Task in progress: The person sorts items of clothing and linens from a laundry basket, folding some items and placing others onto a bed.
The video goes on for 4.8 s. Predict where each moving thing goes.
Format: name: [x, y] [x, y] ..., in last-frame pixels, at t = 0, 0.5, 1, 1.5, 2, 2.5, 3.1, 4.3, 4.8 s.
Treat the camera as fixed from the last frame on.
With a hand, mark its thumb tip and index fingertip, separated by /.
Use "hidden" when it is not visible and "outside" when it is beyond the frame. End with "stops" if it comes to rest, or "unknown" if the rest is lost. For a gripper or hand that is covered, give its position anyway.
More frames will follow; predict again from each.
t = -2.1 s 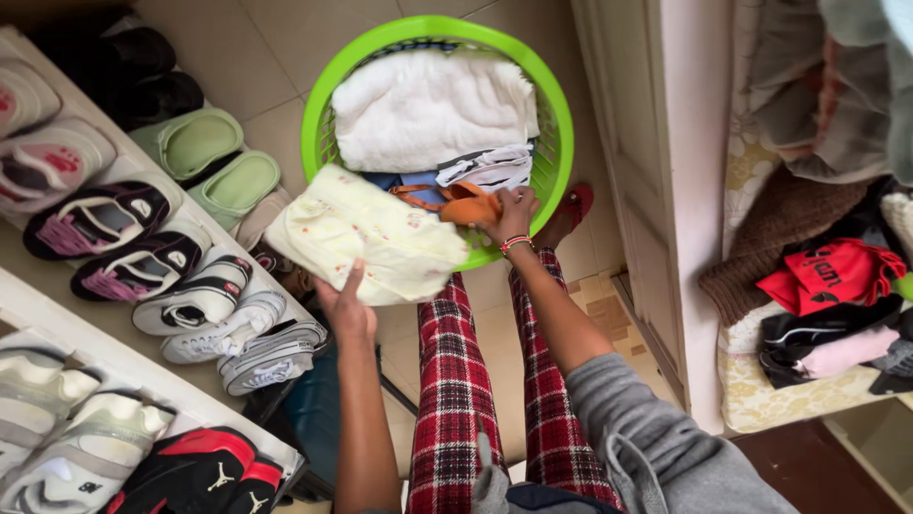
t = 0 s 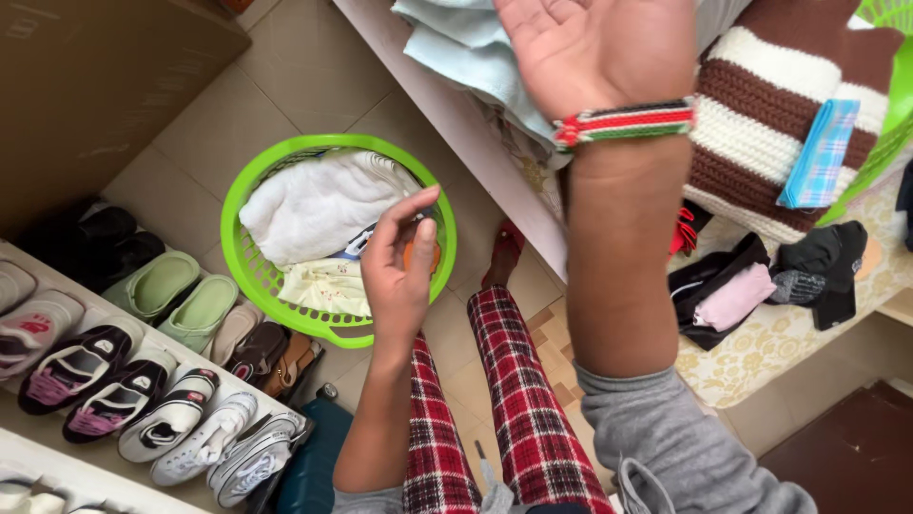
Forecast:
folded pink clothes: hidden hidden [523, 99] [334, 297] [311, 283] stops
brown and cream striped sweater: [778, 114] [778, 114] [778, 114] [778, 114] [778, 114] [742, 112] [762, 221] [356, 226] [362, 210]
blue plaid cloth: [819, 153] [819, 153] [819, 153] [819, 153] [819, 153] [819, 147] [816, 334] [374, 260] [289, 242]
left hand: [427, 225]/[429, 199] [441, 151]/[425, 116] [383, 69]/[351, 35] [314, 331]/[282, 319] [443, 295]/[413, 263] [704, 143]/[649, 99] [716, 324]/[676, 245] [350, 261]/[338, 243] [306, 329]/[296, 317]

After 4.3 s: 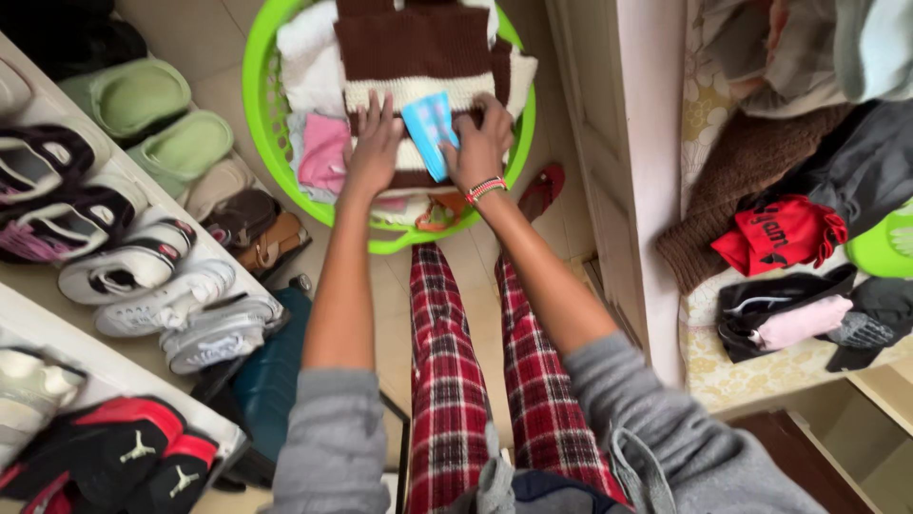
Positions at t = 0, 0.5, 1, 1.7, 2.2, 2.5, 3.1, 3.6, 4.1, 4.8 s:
brown and cream striped sweater: [421, 79] [471, 71] stops
blue plaid cloth: [432, 133] [320, 72] stops
purple rolled socks: outside outside outside outside outside [893, 289] stops
black satin bonnet with red band: [827, 186] [827, 186] [827, 186] [827, 186] [827, 186] [827, 186] [878, 116] [797, 209] [616, 224] [467, 244]
brown towel: [735, 178] [735, 178] [735, 178] [735, 178] [735, 178] [735, 178] [735, 178] [735, 178] [735, 178] [735, 205]
left hand: [400, 124]/[388, 94] [346, 197]/[330, 177] [611, 169]/[595, 119] outside outside outside [906, 171]/[873, 118] [740, 275]/[721, 227] [624, 264]/[608, 233] [483, 278]/[453, 253]
right hand: [446, 148]/[458, 128] [392, 173]/[401, 154] outside outside outside [907, 308]/outside [870, 179]/[880, 162] [819, 292]/[846, 251] [813, 203]/outside [704, 286]/[742, 270]

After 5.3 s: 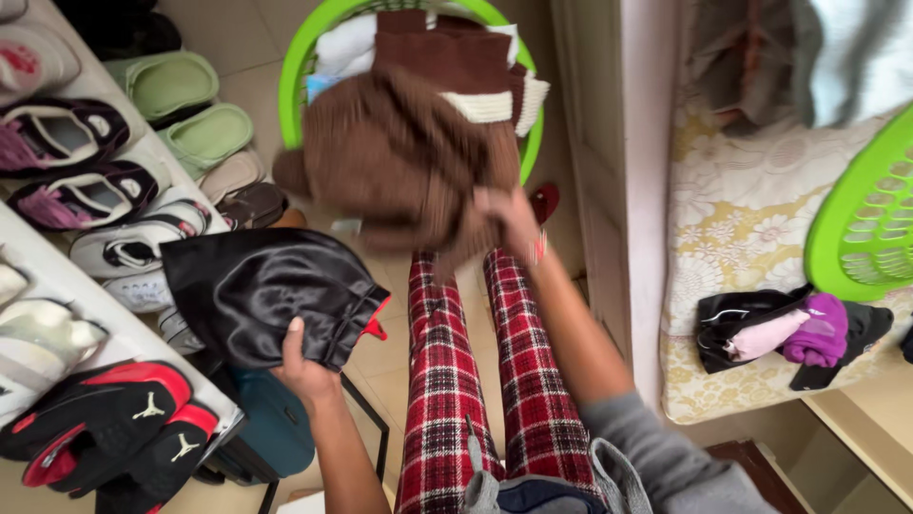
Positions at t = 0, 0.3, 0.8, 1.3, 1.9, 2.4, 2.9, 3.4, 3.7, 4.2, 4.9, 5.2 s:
black satin bonnet with red band: [278, 297] [307, 290] [579, 225] hidden hidden hidden hidden hidden hidden hidden hidden hidden
brown towel: [399, 160] [374, 122] [374, 122] [386, 110] [421, 245] outside hidden hidden hidden outside hidden hidden
left hand: [298, 323]/[268, 304] [319, 321]/[296, 301] [458, 257]/[430, 213] [377, 157]/[354, 155] [438, 323]/[444, 297] outside unknown
right hand: [481, 197]/[475, 186] [457, 150]/[468, 132] [588, 259]/[610, 226] [705, 277]/[734, 276] [485, 354]/[496, 323] outside unknown

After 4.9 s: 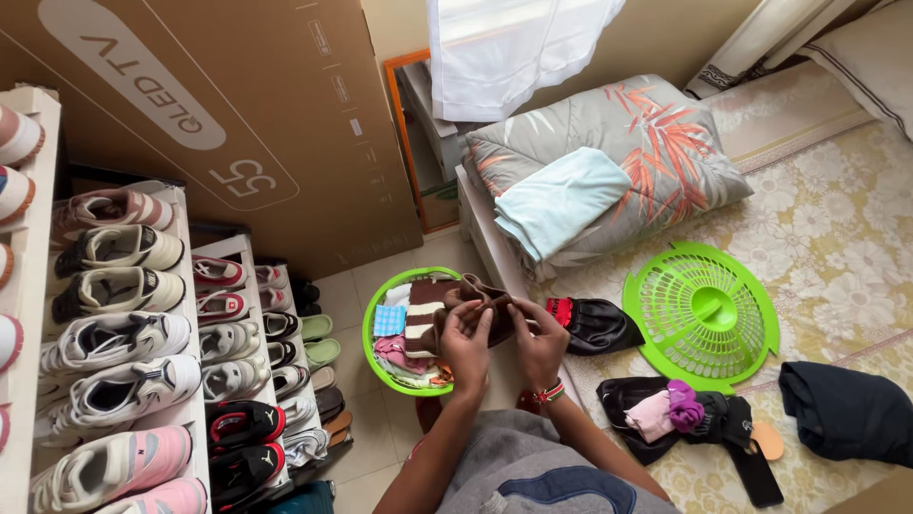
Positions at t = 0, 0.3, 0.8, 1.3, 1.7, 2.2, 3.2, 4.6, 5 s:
brown towel: [485, 310] [491, 320] [499, 328] [520, 316] [499, 294] [494, 303] [479, 356] [393, 338] [395, 344]
left hand: [487, 311]/[478, 301] [468, 321]/[478, 310] [466, 341]/[463, 310] [436, 333]/[439, 324] [396, 342]/[394, 335] [444, 281]/[427, 272] [444, 339]/[447, 320] [374, 381]/[374, 359] [389, 372]/[379, 351]
right hand: [512, 307]/[513, 296] [488, 322]/[501, 298] [527, 319]/[521, 306] [593, 266]/[591, 255] [629, 291]/[627, 282] [551, 253]/[560, 246] [525, 297]/[486, 304] [399, 365]/[394, 350] [393, 366]/[387, 349]

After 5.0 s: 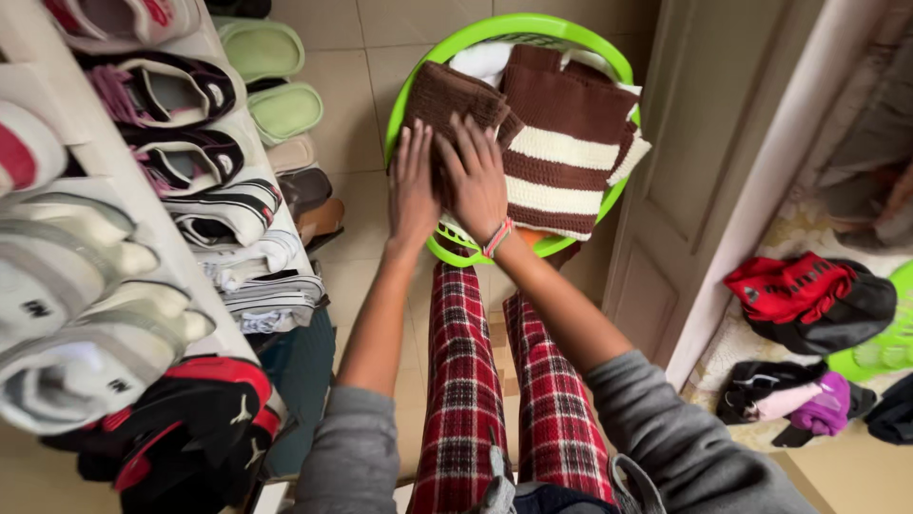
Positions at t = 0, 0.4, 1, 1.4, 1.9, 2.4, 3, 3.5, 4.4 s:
brown towel: [456, 117] [442, 123] [505, 108] [505, 108] [505, 108] [505, 108] hidden hidden hidden
green basket lid: [885, 336] [885, 336] [885, 336] [885, 336] outside outside [514, 220] [485, 173] [484, 145]
left hand: [436, 171]/[424, 127] [445, 173]/[428, 126] [646, 260]/[626, 214] outside outside outside/[884, 327] [379, 305]/[359, 293] [462, 239]/[421, 189] [613, 319]/[591, 266]
right hand: [450, 175]/[446, 137] [445, 138]/[453, 99] [667, 307]/[656, 293] outside outside outside [523, 267]/[524, 256] [487, 199]/[493, 192] [685, 378]/[655, 357]

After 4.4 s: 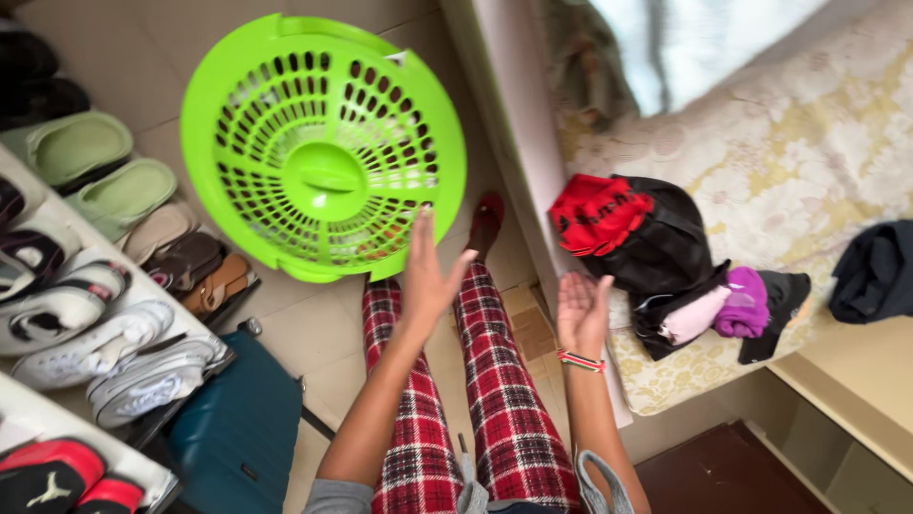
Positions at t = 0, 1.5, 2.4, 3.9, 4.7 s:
purple rolled socks: [742, 303] [742, 303] [742, 303] [742, 303] [740, 328]
black satin bonnet with red band: [635, 233] [708, 81] [432, 301] [311, 151] [311, 151]
light blue towel: [699, 43] [492, 39] [503, 202] [263, 52] [263, 52]
left hand: [473, 254]/[426, 214] [573, 127]/[554, 95] [356, 377]/[338, 357] [709, 307]/[680, 264] [731, 326]/[695, 303]

